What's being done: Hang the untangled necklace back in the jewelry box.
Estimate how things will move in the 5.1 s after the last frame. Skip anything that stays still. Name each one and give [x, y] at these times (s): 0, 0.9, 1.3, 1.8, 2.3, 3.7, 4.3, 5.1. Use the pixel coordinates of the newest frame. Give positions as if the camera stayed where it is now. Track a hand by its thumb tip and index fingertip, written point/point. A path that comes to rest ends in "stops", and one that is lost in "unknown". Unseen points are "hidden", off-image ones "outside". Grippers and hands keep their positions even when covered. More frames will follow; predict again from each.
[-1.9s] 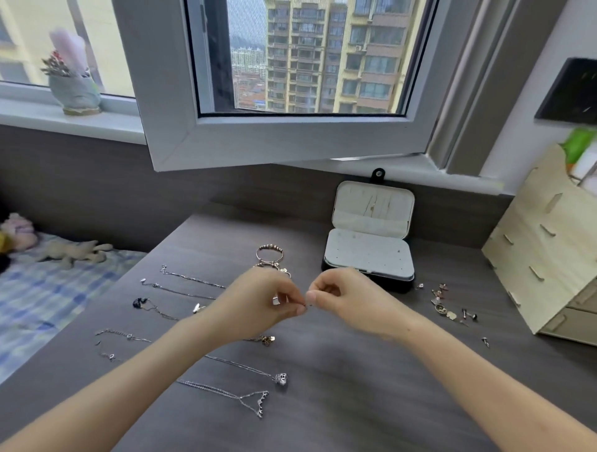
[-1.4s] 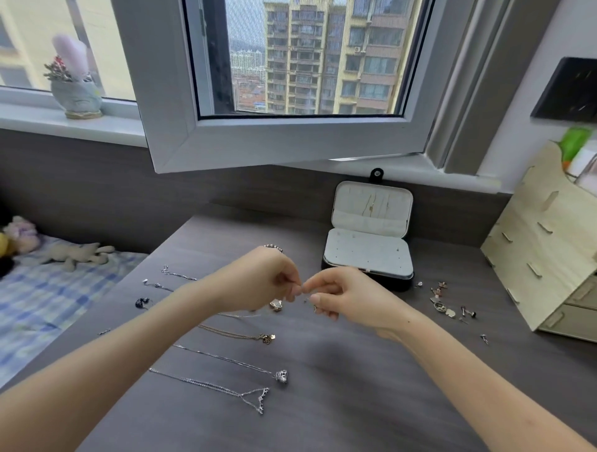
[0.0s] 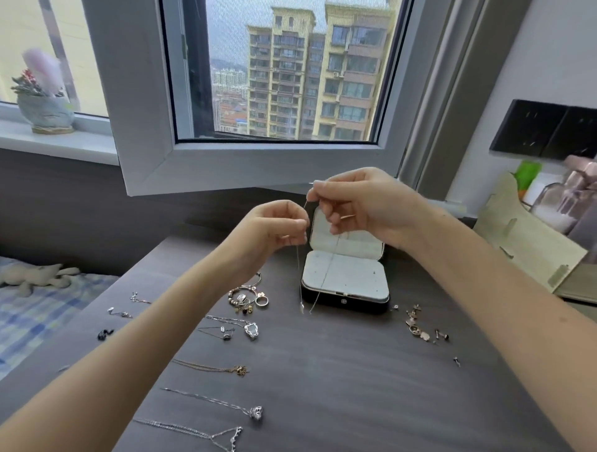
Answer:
thin silver necklace with butterfly pendant: [303, 294] [335, 212] [329, 216] [330, 218] [340, 221] [334, 235] [339, 225] [339, 225]
silver necklace with large clear pendant: [247, 328] [247, 328] [247, 328] [247, 328] [247, 328] [247, 328] [247, 328] [245, 277]
left hand: [306, 229]/[308, 227] [316, 245]/[326, 243] [314, 242]/[325, 243] [330, 211]/[328, 210] [327, 211]/[322, 223] [322, 229]/[332, 233] [259, 240]/[281, 237] [256, 295]/[255, 294]
right hand: [309, 186]/[305, 202] [343, 140]/[340, 153] [334, 174]/[331, 185] [331, 207]/[328, 213] [351, 209]/[349, 211] [344, 228]/[330, 223] [284, 291]/[282, 291] [258, 266]/[259, 280]

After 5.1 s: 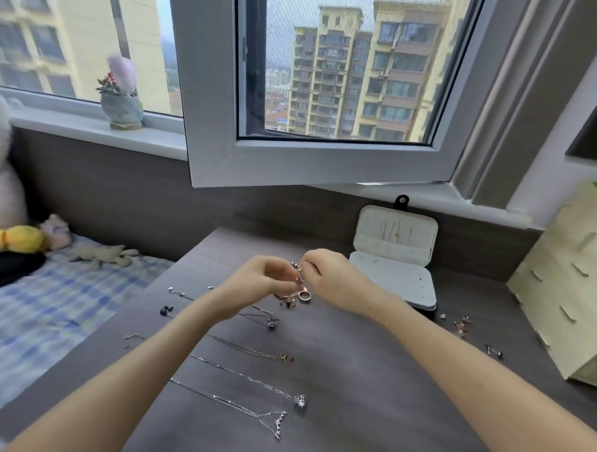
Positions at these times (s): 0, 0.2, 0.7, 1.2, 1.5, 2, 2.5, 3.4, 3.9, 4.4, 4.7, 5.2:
silver necklace with large clear pendant: [298, 270] [303, 266] [345, 236] [413, 367] [417, 375] [452, 369] [433, 254] [429, 218] [425, 226] [427, 222] [429, 227] [428, 231]
left hand: [302, 289]/[302, 287] [305, 279]/[303, 282] [277, 240]/[284, 249] [368, 244]/[331, 255] [402, 279]/[410, 269] [511, 161]/[482, 192] [421, 167]/[426, 189] [404, 252]/[405, 254] [409, 242]/[406, 248] [417, 218]/[413, 223] [414, 216]/[408, 228] [421, 226]/[413, 238]
right hand: [306, 261]/[305, 275] [309, 253]/[305, 267] [367, 235]/[363, 245] [423, 367]/[419, 386] [419, 354]/[406, 334] [417, 227]/[434, 244] [463, 122]/[458, 141] [453, 147]/[447, 159] [431, 207]/[429, 219] [432, 214]/[432, 220] [435, 217]/[435, 227] [433, 225]/[430, 229]

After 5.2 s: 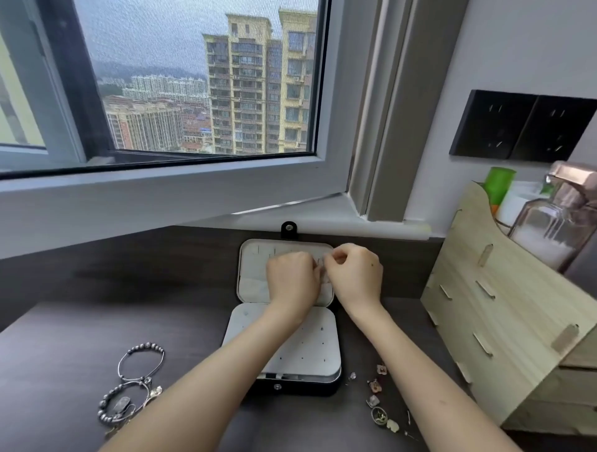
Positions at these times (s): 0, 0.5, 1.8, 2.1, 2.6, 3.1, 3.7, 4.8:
gold pendant necklace: hidden hidden outside outside outside outside [215, 393] [255, 251]
left hand: [318, 255]/[311, 272] [303, 281]/[315, 272] outside outside outside [130, 409]/[117, 431] [159, 361]/[142, 389] [239, 298]/[248, 293]
right hand: [330, 253]/[328, 259] [334, 272]/[321, 256] outside outside outside outside [377, 406]/[367, 410] [255, 127]/[254, 136]

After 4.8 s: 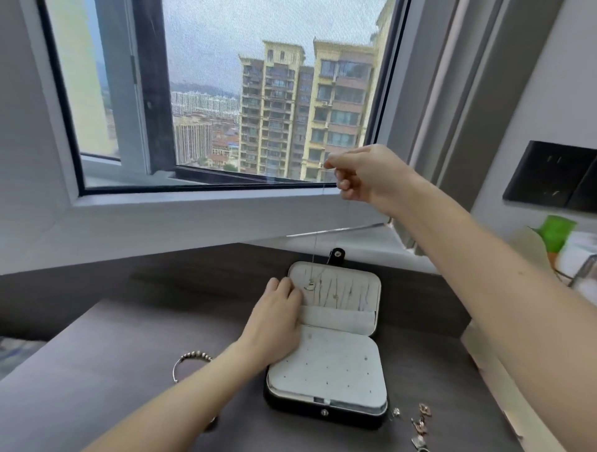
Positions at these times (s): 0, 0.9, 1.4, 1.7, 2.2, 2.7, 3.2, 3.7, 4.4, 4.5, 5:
gold pendant necklace: [312, 275] [297, 281] [301, 272] [302, 272] [305, 276] [303, 282] [303, 285] stops
left hand: [285, 317]/[292, 313] [280, 294]/[286, 290] [295, 260]/[296, 262] [298, 260]/[301, 264] [295, 268]/[289, 282] [286, 281]/[281, 291] [281, 302]/[282, 302] [274, 308]/[282, 305] [228, 312]/[243, 311] [205, 329]/[219, 330] [100, 446]/[122, 441]
right hand: [324, 162]/[322, 169] [302, 255]/[301, 266] [304, 261]/[299, 259] [302, 263]/[304, 256] [314, 264]/[312, 269] [309, 272]/[310, 276] [319, 285]/[306, 278] [311, 312]/[303, 308] [237, 386]/[235, 385] [201, 431]/[202, 424] outside

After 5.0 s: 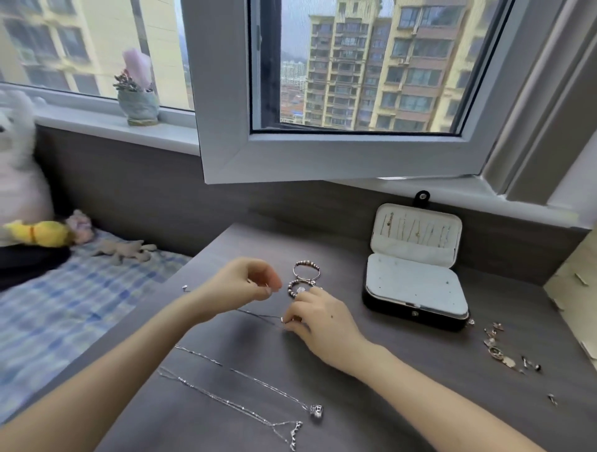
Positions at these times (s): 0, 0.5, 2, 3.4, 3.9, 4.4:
thin necklace with small dark pendant: [266, 318] [306, 284] [461, 319] [426, 224] [414, 230] [416, 227]
left hand: [266, 292]/[281, 289] [298, 291]/[301, 290] [489, 222]/[484, 221] [389, 251]/[404, 253] [401, 231]/[404, 234] [409, 213]/[405, 219]
right hand: [286, 326]/[286, 326] [318, 268]/[316, 267] [457, 233]/[454, 242] [431, 164]/[432, 177] [414, 207]/[413, 210] [425, 209]/[423, 211]

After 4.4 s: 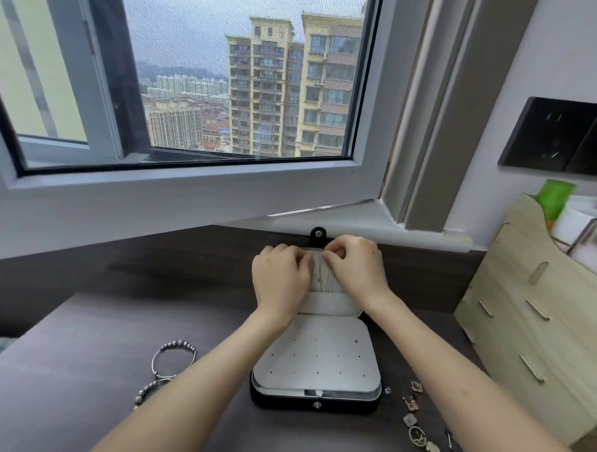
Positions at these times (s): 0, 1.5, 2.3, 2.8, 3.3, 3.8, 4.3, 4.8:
thin necklace with small dark pendant: [318, 270] [320, 271] [318, 273] [317, 276] [312, 288] stops
left hand: [307, 255]/[304, 262] [308, 247]/[305, 251] [303, 305]/[302, 304] [300, 292]/[313, 283] [176, 330]/[202, 326] outside outside outside
right hand: [324, 248]/[323, 251] [327, 252]/[325, 252] [328, 268]/[325, 265] [338, 289]/[323, 267] outside/[190, 451] outside outside outside

